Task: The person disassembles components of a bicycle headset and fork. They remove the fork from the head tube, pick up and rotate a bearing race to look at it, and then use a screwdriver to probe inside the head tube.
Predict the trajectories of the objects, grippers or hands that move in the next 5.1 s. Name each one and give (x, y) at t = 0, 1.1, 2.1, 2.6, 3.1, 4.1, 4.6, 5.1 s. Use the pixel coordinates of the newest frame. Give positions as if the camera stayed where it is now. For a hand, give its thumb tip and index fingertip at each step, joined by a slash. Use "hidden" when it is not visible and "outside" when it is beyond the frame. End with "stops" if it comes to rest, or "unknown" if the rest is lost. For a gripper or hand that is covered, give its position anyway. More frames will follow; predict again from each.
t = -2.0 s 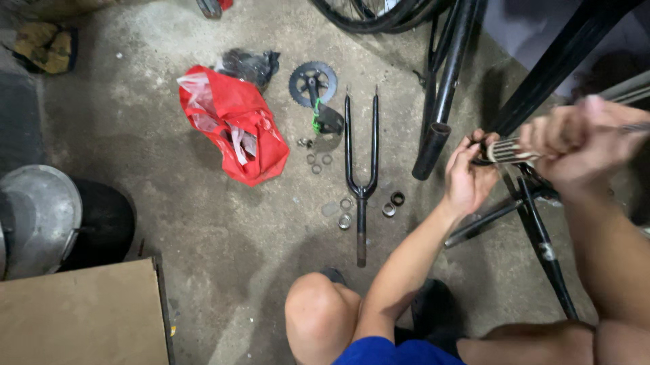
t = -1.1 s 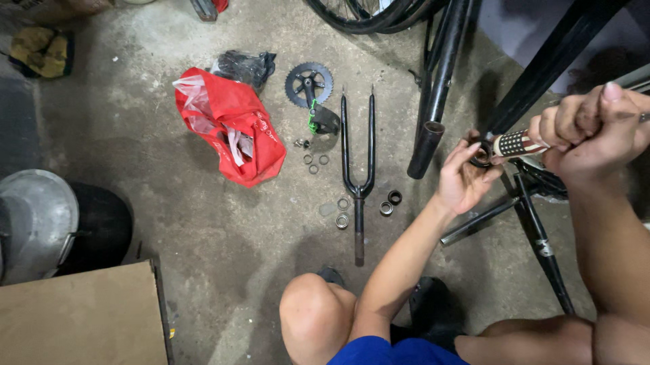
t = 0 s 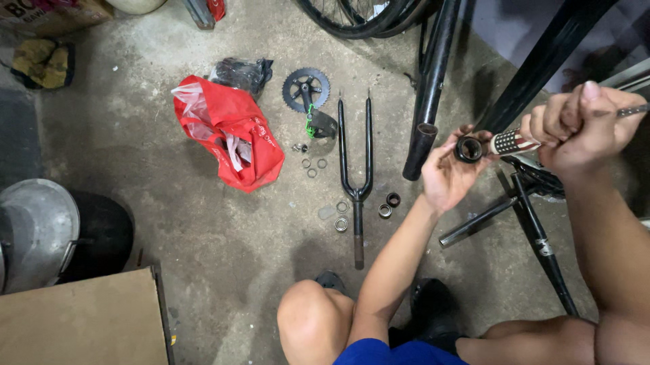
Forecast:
screwdriver with stars-and-stripes handle: (559, 130) (511, 155) (505, 168) (475, 198) (469, 215) (435, 218) (444, 205) (431, 206)
black headset cup with ball bearing race: (468, 150) (465, 152) (474, 151) (448, 184) (445, 207) (414, 216) stops
left hand: (454, 145)/(469, 134) (456, 137)/(461, 117) (473, 158)/(468, 139) (449, 184)/(446, 171) (448, 215)/(444, 200) (413, 213)/(412, 208) (411, 215)/(403, 205) (416, 220)/(412, 206)
right hand: (587, 91)/(575, 133) (469, 149)/(468, 138) (485, 146)/(478, 143) (454, 179)/(453, 177) (446, 196)/(447, 207) (413, 215)/(418, 210) (435, 188)/(434, 196) (427, 188)/(428, 204)

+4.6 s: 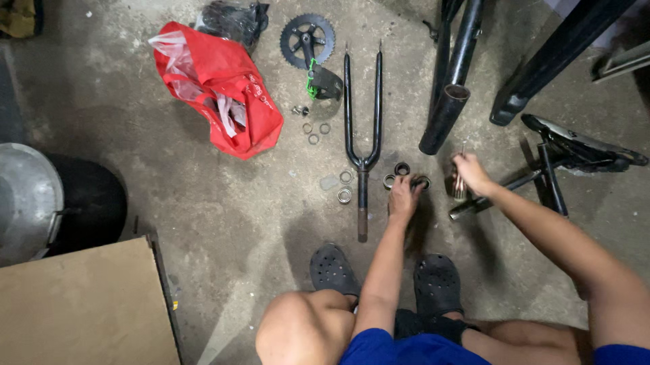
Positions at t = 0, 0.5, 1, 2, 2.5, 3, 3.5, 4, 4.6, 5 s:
screwdriver with stars-and-stripes handle: (460, 174) (447, 177) (454, 179) (454, 179) (453, 178) (446, 182) (443, 177) (449, 179) (445, 181) (449, 177)
left hand: (422, 186)/(414, 175) (428, 191)/(424, 175) (433, 189)/(428, 172) (431, 190)/(425, 175) (429, 192)/(426, 175) (434, 189)/(422, 171) (433, 190)/(423, 170) (432, 190)/(424, 172) (431, 192)/(424, 172) (433, 192)/(422, 177)
right hand: (451, 156)/(449, 164) (443, 157)/(443, 174) (463, 158)/(458, 176) (460, 159)/(453, 177) (459, 161)/(454, 178) (449, 168)/(446, 184) (447, 163)/(437, 175) (457, 161)/(452, 174) (450, 168)/(444, 181) (455, 161)/(448, 171)

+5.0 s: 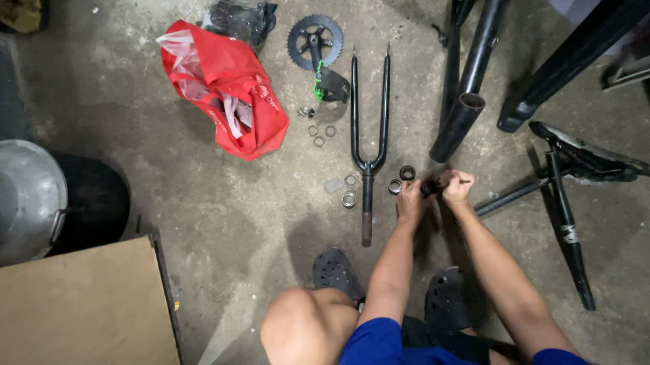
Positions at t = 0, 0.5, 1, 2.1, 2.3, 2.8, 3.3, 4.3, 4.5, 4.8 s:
screwdriver with stars-and-stripes handle: (451, 182) (450, 182) (525, 158) (582, 199) (590, 200) (580, 212) (582, 196) (628, 185) (587, 193) (625, 181)
black headset cup with ball bearing race: (427, 189) (427, 187) (431, 177) (530, 178) (530, 180) (533, 186) (532, 179) (501, 172) (506, 181) (491, 175)
left hand: (434, 197)/(423, 182) (433, 196)/(424, 179) (441, 179)/(429, 170) (514, 172)/(529, 160) (511, 173)/(532, 157) (516, 179)/(532, 170) (514, 187)/(528, 158) (481, 149)/(516, 166) (492, 157)/(521, 174) (479, 154)/(508, 169)
right hand: (457, 167)/(450, 177) (456, 165)/(448, 179) (507, 148)/(507, 164) (555, 181)/(544, 173) (564, 185)/(552, 174) (540, 203)/(545, 185) (565, 174)/(565, 173) outside/(647, 203) (603, 180)/(587, 204) outside/(642, 199)

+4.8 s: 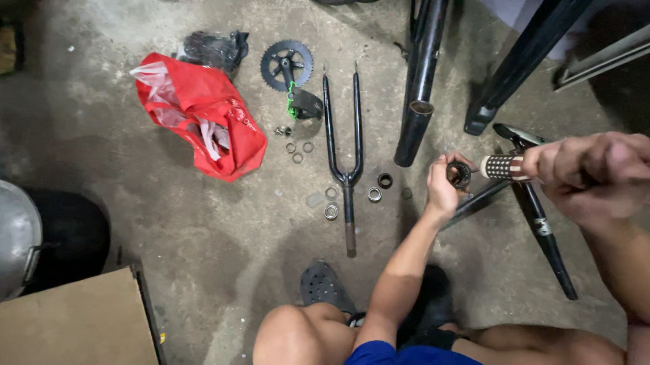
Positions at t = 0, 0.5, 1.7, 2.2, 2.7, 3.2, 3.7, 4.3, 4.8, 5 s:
screwdriver with stars-and-stripes handle: (559, 167) (552, 167) (547, 148) (545, 120) (521, 128) (544, 121) (615, 84) (504, 56) (548, 47) (480, 98)
black headset cup with ball bearing race: (458, 174) (459, 174) (463, 163) (464, 149) (469, 145) (467, 138) (504, 86) (352, 86) (401, 87) (422, 89)
left hand: (445, 156)/(473, 168) (448, 157)/(474, 164) (457, 145)/(477, 155) (457, 130)/(478, 146) (453, 131)/(480, 132) (455, 120)/(478, 121) (488, 60)/(519, 75) (330, 75)/(356, 69) (380, 87)/(394, 62) (395, 91)/(414, 62)
right hand: (592, 152)/(577, 183) (573, 158)/(558, 189) (565, 120)/(561, 157) (553, 86)/(555, 123) (553, 102)/(540, 134) (573, 94)/(559, 126) outside (497, 52)/(491, 33) (545, 29)/(526, 20) (458, 70)/(445, 62)

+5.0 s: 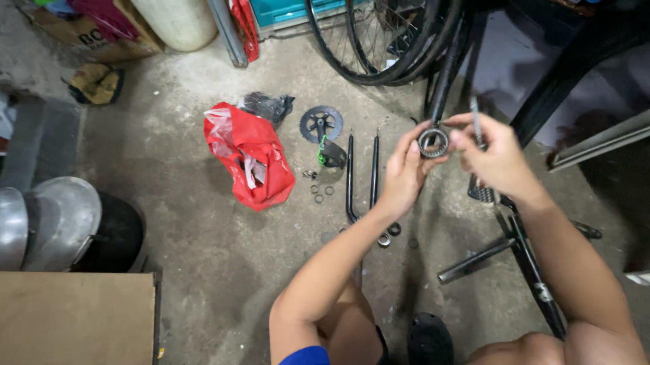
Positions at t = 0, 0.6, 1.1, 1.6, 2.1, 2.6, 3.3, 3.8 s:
screwdriver with stars-and-stripes handle: (479, 154) (469, 161) (475, 157) (477, 160) (466, 159) (462, 158) (468, 158) (474, 161)
left hand: (413, 141)/(429, 123) (410, 146)/(421, 131) (416, 149)/(424, 129) (417, 150)/(424, 130) (418, 151)/(421, 132) (418, 155)/(420, 136) (420, 156)/(425, 137) (424, 151)/(430, 135)
right hand: (462, 131)/(452, 125) (440, 150)/(434, 143) (447, 145)/(439, 137) (445, 148)/(437, 136) (430, 155)/(431, 128) (428, 159)/(427, 134) (438, 157)/(432, 136) (455, 140)/(439, 143)

